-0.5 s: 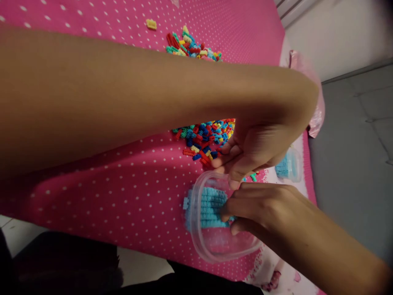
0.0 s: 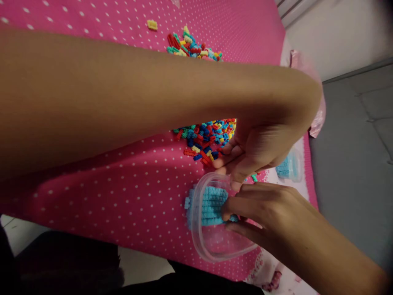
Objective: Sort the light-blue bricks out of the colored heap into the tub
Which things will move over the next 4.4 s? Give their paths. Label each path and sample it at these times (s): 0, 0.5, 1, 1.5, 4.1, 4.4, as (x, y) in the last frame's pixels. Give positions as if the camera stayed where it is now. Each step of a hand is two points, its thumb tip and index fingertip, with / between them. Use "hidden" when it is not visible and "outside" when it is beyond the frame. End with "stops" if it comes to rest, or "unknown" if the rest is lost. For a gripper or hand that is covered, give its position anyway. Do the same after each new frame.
small light-blue brick: (233, 218) (258, 212) (239, 197) (228, 193) stops
right hand: (231, 208)/(230, 222) (265, 214)/(253, 214) (243, 203)/(237, 195) (241, 188)/(239, 196) (240, 185)/(235, 192) (245, 190)/(242, 199)

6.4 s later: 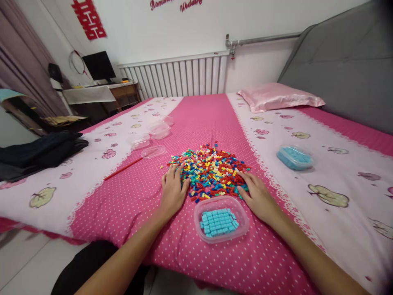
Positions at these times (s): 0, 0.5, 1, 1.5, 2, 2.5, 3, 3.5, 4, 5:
left hand: (188, 179)/(184, 166) (172, 181)/(174, 167) (183, 178)/(184, 170) (188, 180)/(189, 179) (177, 159)/(173, 155) (178, 160)/(174, 156) (180, 163)/(176, 157) (179, 159)/(176, 156) (181, 156)/(178, 151) (213, 156)/(214, 147)
right hand: (239, 185)/(238, 172) (245, 185)/(240, 175) (246, 182)/(246, 172) (238, 186)/(235, 176) (238, 187)/(235, 177) (239, 187)/(237, 178) (238, 186)/(237, 177) (239, 187)/(237, 178) (240, 175)/(239, 168) (226, 155)/(223, 153)

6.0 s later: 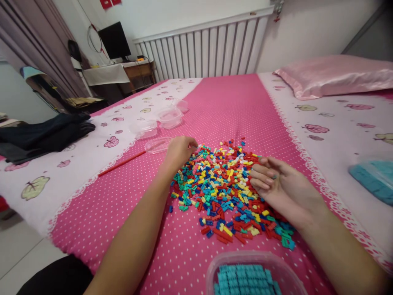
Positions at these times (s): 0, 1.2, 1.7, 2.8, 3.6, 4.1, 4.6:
small bunch of light-blue bricks: hidden hidden hidden hidden (241, 176) (244, 168) (257, 170)
left hand: (195, 149)/(197, 148) (197, 153)/(200, 153) (204, 154)/(199, 150) (207, 148)/(208, 147) (238, 182)/(240, 178) (242, 174)/(246, 173) (244, 184)/(245, 165)
right hand: (263, 159)/(267, 162) (254, 164)/(268, 169) (253, 167)/(256, 170) (249, 167)/(251, 171) (237, 172)/(235, 168) (245, 164)/(252, 178) (253, 167)/(250, 165)

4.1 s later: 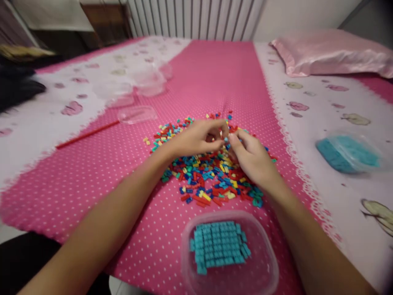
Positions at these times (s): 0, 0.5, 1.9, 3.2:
small bunch of light-blue bricks: (227, 140) (239, 142) (231, 152) (231, 142)
left hand: (223, 147)/(228, 145) (224, 155)/(228, 136) (230, 158)/(233, 151) (234, 145)/(228, 135)
right hand: (227, 136)/(233, 150) (235, 138)/(232, 136) (239, 136)/(230, 132) (230, 138)/(232, 140)

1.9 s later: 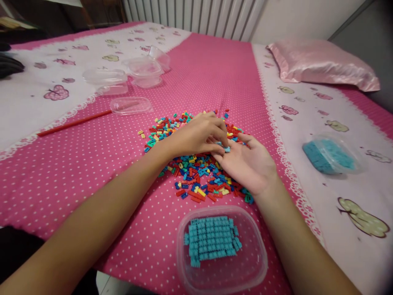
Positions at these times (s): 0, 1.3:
small bunch of light-blue bricks: (226, 149) (228, 138)
left hand: (225, 154)/(227, 148) (230, 142)/(225, 131)

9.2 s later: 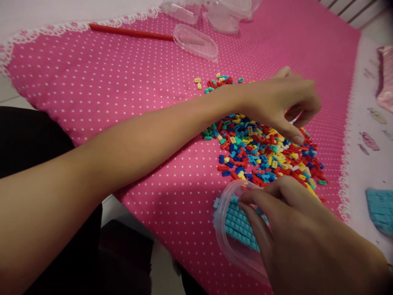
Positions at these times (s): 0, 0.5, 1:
small bunch of light-blue bricks: (257, 210) (269, 207) (286, 203)
left hand: (312, 140)/(292, 134) (312, 139)/(293, 134) (301, 133)/(289, 131)

